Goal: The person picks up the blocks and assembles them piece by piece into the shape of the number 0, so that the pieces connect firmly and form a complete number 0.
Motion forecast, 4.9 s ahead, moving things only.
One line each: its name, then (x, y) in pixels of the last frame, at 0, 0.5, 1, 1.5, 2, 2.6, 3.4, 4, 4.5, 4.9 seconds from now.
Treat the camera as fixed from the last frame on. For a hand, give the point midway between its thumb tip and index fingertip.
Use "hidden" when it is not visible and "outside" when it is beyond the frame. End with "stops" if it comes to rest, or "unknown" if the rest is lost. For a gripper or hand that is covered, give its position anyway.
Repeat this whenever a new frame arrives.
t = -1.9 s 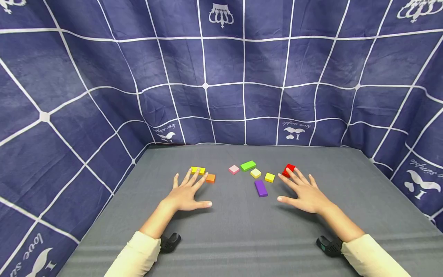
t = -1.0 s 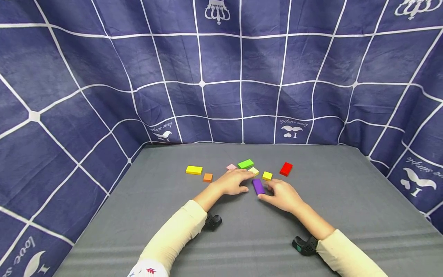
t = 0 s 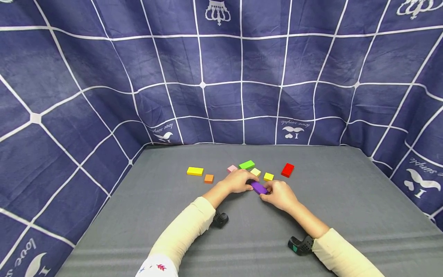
purple rectangular block: (259, 188) (256, 193) (250, 204) (244, 217) stops
left hand: (254, 187) (249, 195) (243, 209) (236, 221) stops
right hand: (262, 196) (261, 197) (256, 208) (249, 221) (248, 222) (248, 222) (249, 218) (266, 179) stops

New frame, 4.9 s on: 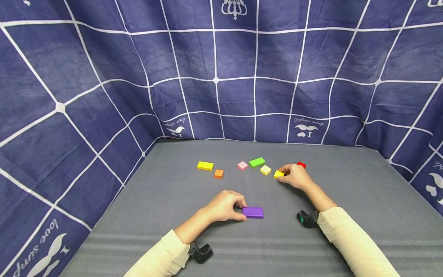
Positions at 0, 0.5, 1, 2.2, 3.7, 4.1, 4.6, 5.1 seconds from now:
yellow square block: (279, 175) (278, 176) (275, 181) (269, 200) (267, 205) stops
right hand: (278, 177) (277, 178) (274, 185) (268, 204) (265, 210) (265, 210) (260, 210) (258, 212)

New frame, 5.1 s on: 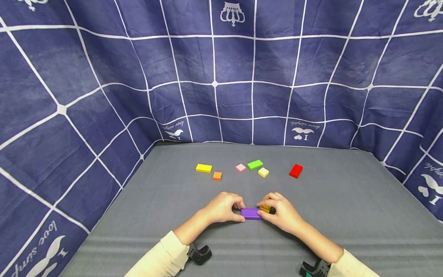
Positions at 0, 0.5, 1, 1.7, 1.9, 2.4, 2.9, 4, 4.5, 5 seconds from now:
orange square block: (217, 176) (217, 176) (217, 176) (218, 176) (218, 176) (219, 176) (223, 182) (234, 197) (234, 201) (236, 206)
left hand: (242, 219) (243, 219) (225, 193) (214, 176) (214, 176) (215, 178) (219, 184) (232, 200) (232, 205) (234, 211)

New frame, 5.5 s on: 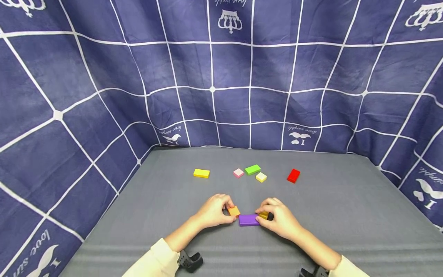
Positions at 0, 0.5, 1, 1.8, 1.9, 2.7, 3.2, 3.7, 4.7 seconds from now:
left hand: (232, 218) (232, 216) (240, 217) stops
right hand: (255, 220) (255, 219) (254, 218) (255, 218) (255, 218) (283, 185) (294, 176) stops

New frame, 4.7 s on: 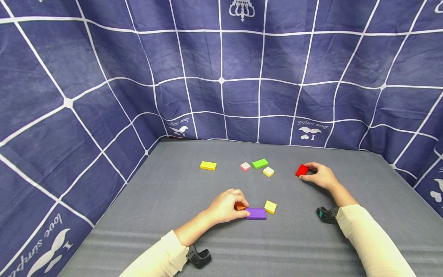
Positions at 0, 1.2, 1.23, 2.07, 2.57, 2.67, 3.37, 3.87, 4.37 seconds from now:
red rectangular block: (302, 171) (285, 180) (284, 180) (271, 189) (270, 191) stops
right hand: (303, 173) (286, 182) (285, 182) (270, 191) (269, 194) (269, 194) (271, 196) (269, 205) (270, 205)

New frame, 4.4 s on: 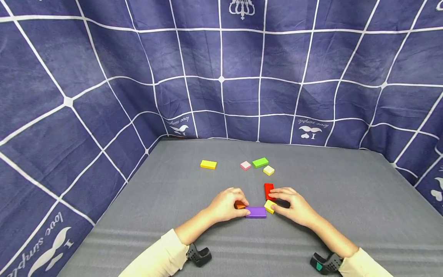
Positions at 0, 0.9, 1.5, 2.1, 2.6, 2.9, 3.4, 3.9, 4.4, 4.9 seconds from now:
yellow rectangular block: (208, 165) (208, 165) (209, 164) (210, 164) (212, 165) (217, 170) (226, 176) (234, 182) (238, 188) (239, 190)
left hand: (247, 213) (235, 187) (206, 164) (207, 166) (210, 167) (214, 171) (224, 178) (232, 185) (237, 192) (237, 195)

